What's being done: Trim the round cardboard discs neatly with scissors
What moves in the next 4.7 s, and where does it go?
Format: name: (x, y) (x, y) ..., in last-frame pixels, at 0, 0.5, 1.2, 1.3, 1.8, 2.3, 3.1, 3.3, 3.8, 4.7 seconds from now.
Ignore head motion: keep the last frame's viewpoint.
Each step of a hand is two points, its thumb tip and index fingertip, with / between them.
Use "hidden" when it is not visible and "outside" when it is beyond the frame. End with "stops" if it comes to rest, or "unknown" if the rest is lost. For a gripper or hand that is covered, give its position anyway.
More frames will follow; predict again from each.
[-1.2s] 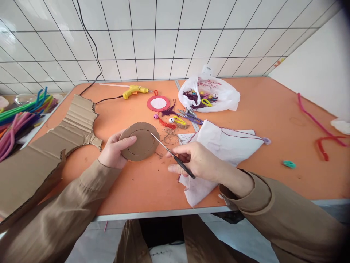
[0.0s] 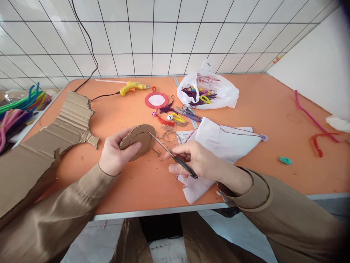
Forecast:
round cardboard disc with scored inner circle: (138, 142) (139, 143) (139, 142) (139, 143) (138, 142) (138, 142) (133, 137) (133, 137) (136, 139) (139, 141)
left hand: (145, 141)/(143, 132) (145, 145)/(147, 135) (145, 146)/(145, 137) (145, 145)/(146, 137) (143, 143)/(143, 136) (143, 144)/(141, 136) (132, 130)/(129, 127) (133, 131)/(130, 127) (140, 135)/(135, 130) (145, 142)/(142, 134)

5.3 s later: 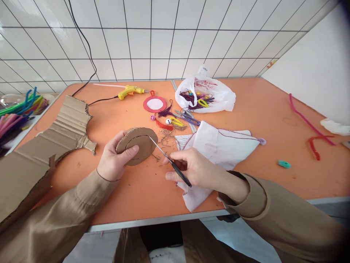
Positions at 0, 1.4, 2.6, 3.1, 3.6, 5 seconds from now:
round cardboard disc with scored inner circle: (137, 146) (135, 146) (133, 144) (134, 145) (129, 139) (158, 143)
black-handled scissors: (171, 162) (172, 161) (169, 161) (170, 162) (172, 159) (188, 136)
left hand: (143, 144)/(138, 136) (139, 142)/(135, 133) (138, 142)/(135, 133) (139, 142)/(134, 134) (130, 135)/(125, 128) (150, 156)/(156, 152)
right hand: (163, 177)/(165, 170) (164, 175)/(164, 169) (160, 176)/(164, 169) (163, 177)/(169, 173) (163, 178)/(160, 164) (174, 147)/(182, 150)

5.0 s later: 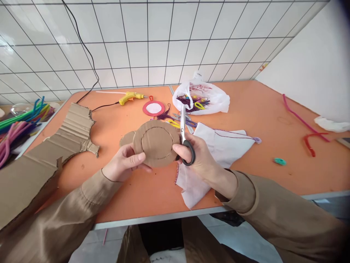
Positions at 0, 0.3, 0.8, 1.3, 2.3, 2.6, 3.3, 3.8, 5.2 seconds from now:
round cardboard disc with scored inner circle: (156, 143) (155, 143) (159, 140) (160, 140) (141, 137) (132, 133) (134, 132) (134, 134) (133, 138)
black-handled scissors: (184, 137) (182, 140) (185, 137) (186, 137) (178, 145) (168, 160) (167, 160) (166, 160) (167, 166)
left hand: (149, 154)/(155, 152) (160, 161)/(158, 163) (160, 160)/(158, 163) (160, 158)/(158, 162) (143, 140)/(143, 135) (139, 137)/(136, 135) (145, 143)/(141, 137) (146, 146)/(142, 138) (144, 147)/(144, 141)
right hand: (171, 146)/(179, 149) (167, 148)/(176, 150) (169, 144)/(173, 145) (170, 145)/(173, 145) (170, 154)/(165, 149) (171, 165)/(158, 173) (174, 156)/(156, 173) (175, 153)/(155, 171) (173, 162)/(157, 181)

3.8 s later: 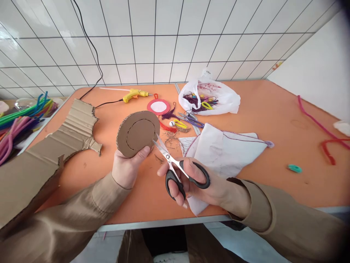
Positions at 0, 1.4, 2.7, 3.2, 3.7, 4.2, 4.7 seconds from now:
round cardboard disc with scored inner circle: (138, 134) (138, 138) (139, 135) (139, 140) (139, 147) (139, 147) (134, 139)
right hand: (185, 156)/(161, 175) (183, 167)/(163, 185) (183, 165)/(168, 180) (168, 176)/(168, 174) (165, 176)/(175, 169) (166, 171)/(167, 158) (166, 176)/(167, 160)

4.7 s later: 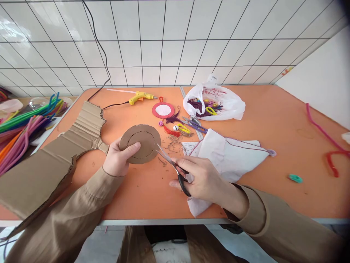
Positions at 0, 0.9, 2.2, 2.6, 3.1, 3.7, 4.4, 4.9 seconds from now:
round cardboard disc with scored inner circle: (141, 143) (147, 150) (146, 152) (146, 151) (147, 153) (149, 157) (149, 158) (150, 154)
left hand: (142, 141)/(141, 136) (149, 148)/(151, 142) (147, 144)/(150, 141) (151, 148)/(154, 142) (151, 156)/(159, 142) (150, 159)/(162, 144) (149, 160)/(162, 144) (148, 157)/(160, 144)
right hand: (169, 179)/(170, 164) (171, 178)/(192, 176) (172, 180)/(192, 178) (170, 178)/(192, 177) (173, 177)/(191, 178) (171, 178)/(179, 177) (173, 174)/(173, 168) (171, 175)/(171, 160)

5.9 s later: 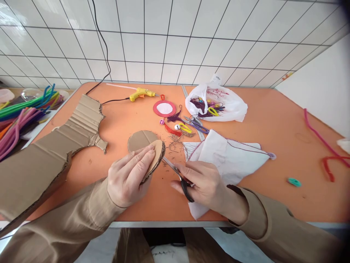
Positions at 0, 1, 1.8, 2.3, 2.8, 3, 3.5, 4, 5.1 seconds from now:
round cardboard disc with scored inner circle: (151, 160) (150, 157) (157, 163) (176, 141) (169, 137) (154, 128) (148, 130) (147, 133) (149, 138)
black-handled scissors: (179, 174) (179, 170) (197, 151) (211, 140) (207, 140) (202, 158) (186, 170) (184, 171) (181, 171)
left hand: (148, 162)/(162, 152) (149, 159)/(160, 152) (156, 174)/(168, 171) (153, 143)/(158, 134) (180, 157)/(174, 151) (165, 148)/(160, 146) (162, 146)/(157, 138) (152, 138)/(155, 131) (162, 146)/(168, 145)
right hand: (172, 178)/(170, 166) (173, 175)/(172, 164) (188, 161)/(182, 161) (193, 150)/(204, 156) (191, 147)/(191, 143) (204, 163)/(181, 162) (196, 172)/(169, 180) (193, 175)/(168, 181) (170, 184)/(169, 179)

